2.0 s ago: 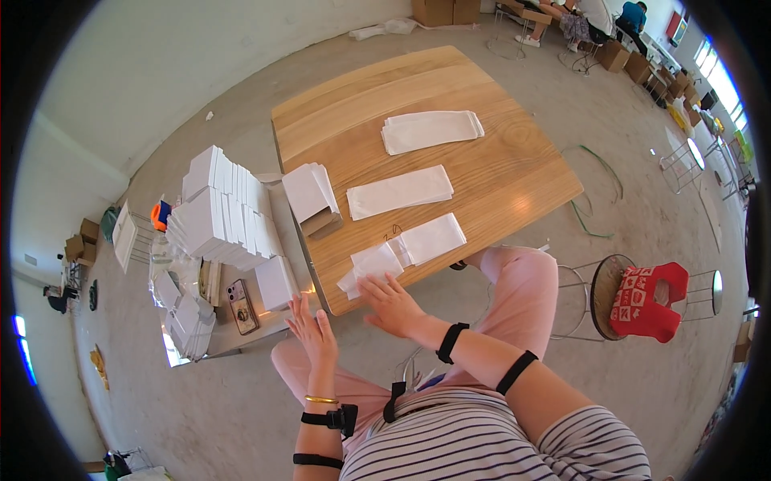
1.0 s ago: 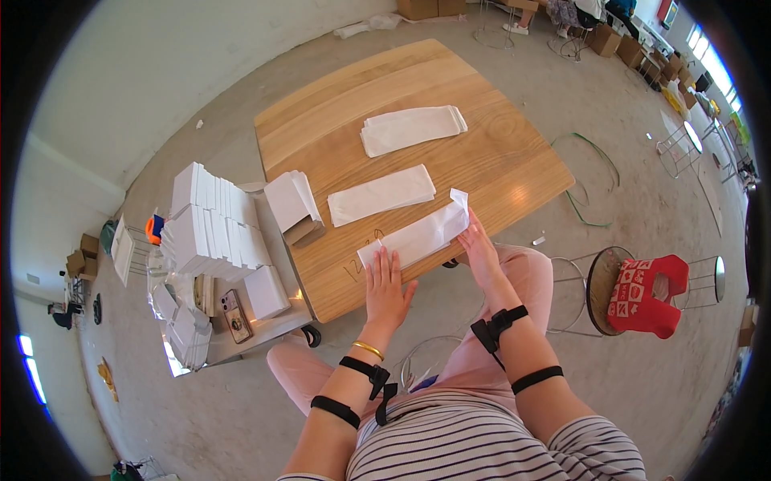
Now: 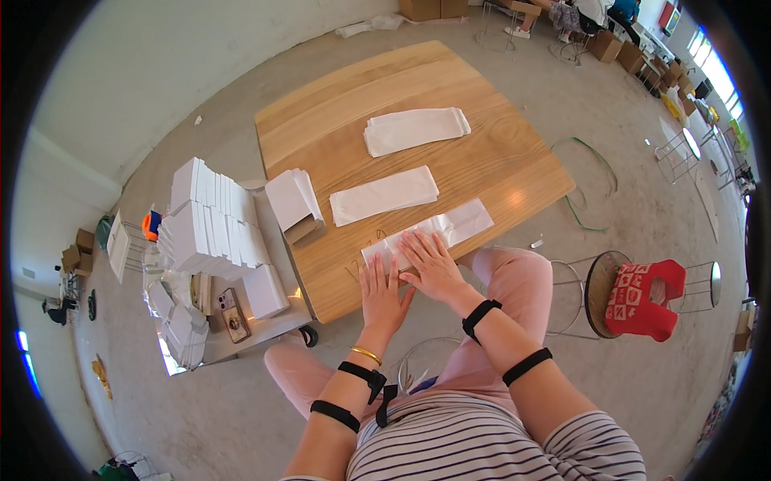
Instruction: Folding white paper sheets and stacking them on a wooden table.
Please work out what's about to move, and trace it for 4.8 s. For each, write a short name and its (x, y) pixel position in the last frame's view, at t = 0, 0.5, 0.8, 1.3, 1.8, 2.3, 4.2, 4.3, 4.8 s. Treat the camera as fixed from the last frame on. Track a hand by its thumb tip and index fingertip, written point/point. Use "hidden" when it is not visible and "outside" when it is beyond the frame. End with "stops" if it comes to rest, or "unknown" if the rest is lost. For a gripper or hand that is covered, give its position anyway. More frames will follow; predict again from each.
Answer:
white paper sheet: (428, 234) (430, 236) (436, 235) (443, 231) (442, 232) (433, 230) (447, 238) stops
white paper sheet: (264, 290) (264, 290) (264, 290) (264, 290) (264, 290) (264, 290) (297, 264) (300, 261) (358, 262)
right hand: (401, 276)/(401, 241) (402, 270)/(403, 236) (452, 241)/(461, 212) (467, 242)/(468, 225) (440, 250)/(443, 225) (414, 265)/(417, 229) (318, 244)/(312, 260) (325, 248)/(324, 255) (391, 240)/(398, 239)

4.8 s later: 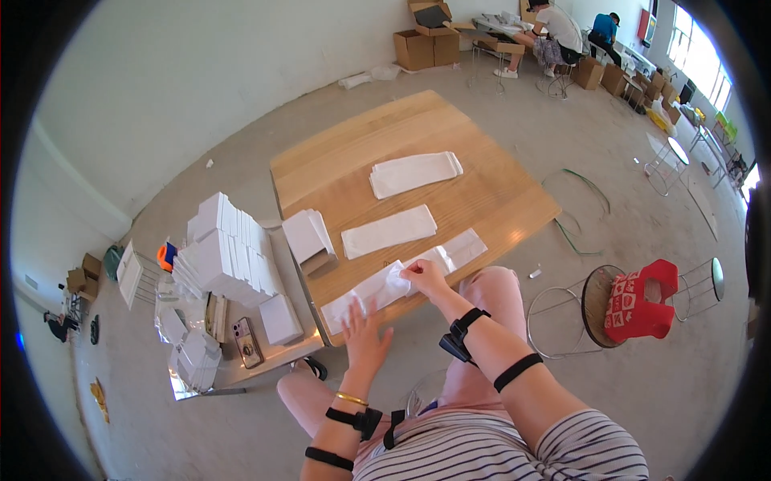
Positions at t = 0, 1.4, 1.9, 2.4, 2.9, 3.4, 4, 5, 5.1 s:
white paper sheet: (367, 296) (371, 305) (390, 291) (394, 287) (406, 284) (385, 291) (385, 290) (380, 298) (383, 296)
left hand: (387, 331)/(371, 300) (381, 336)/(357, 312) (395, 322)/(375, 298) (410, 315)/(384, 287) (467, 293)/(444, 261) (448, 328)/(440, 300) (424, 321)/(416, 298) (433, 312)/(416, 278) (433, 312)/(417, 278)
right hand: (397, 274)/(403, 274) (420, 281)/(424, 280) (440, 269)/(447, 263) (468, 254)/(475, 247) (482, 251)/(488, 251) (429, 267)/(432, 260) (444, 260)/(449, 258) (453, 246)/(445, 245) (452, 247)/(444, 246)

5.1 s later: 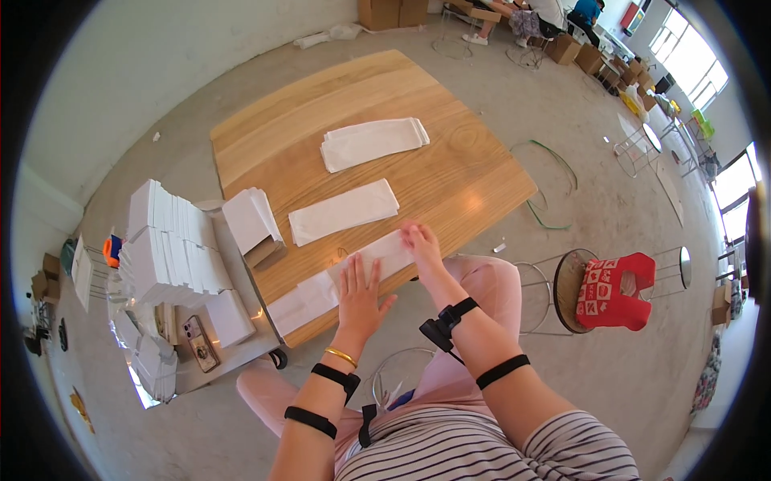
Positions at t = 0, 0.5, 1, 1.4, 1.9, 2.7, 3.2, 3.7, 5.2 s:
white paper sheet: (337, 279) (346, 269) (340, 275) (346, 270) (377, 250) (386, 245) (389, 243) (398, 242) (396, 242)
left hand: (394, 296)/(375, 258) (346, 264)/(329, 244) (278, 342)/(269, 333) (288, 338)/(276, 326) (367, 295)/(343, 267) (376, 295)/(353, 264) (378, 295)/(356, 266) (395, 278)/(362, 248) (378, 294)/(357, 262)
right hand: (414, 221)/(405, 220) (412, 223)/(409, 217) (309, 350)/(290, 319) (320, 302)/(315, 267) (420, 241)/(421, 218) (387, 268)/(385, 239) (368, 288)/(367, 251) (410, 248)/(416, 218) (393, 251)/(401, 246)

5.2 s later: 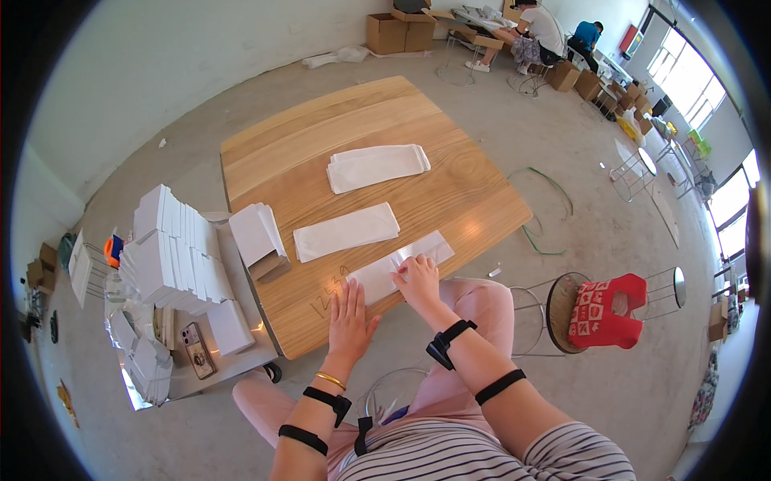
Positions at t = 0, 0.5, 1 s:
right hand: (394, 275)/(402, 271) (396, 271)/(408, 270) (375, 302)/(371, 270)

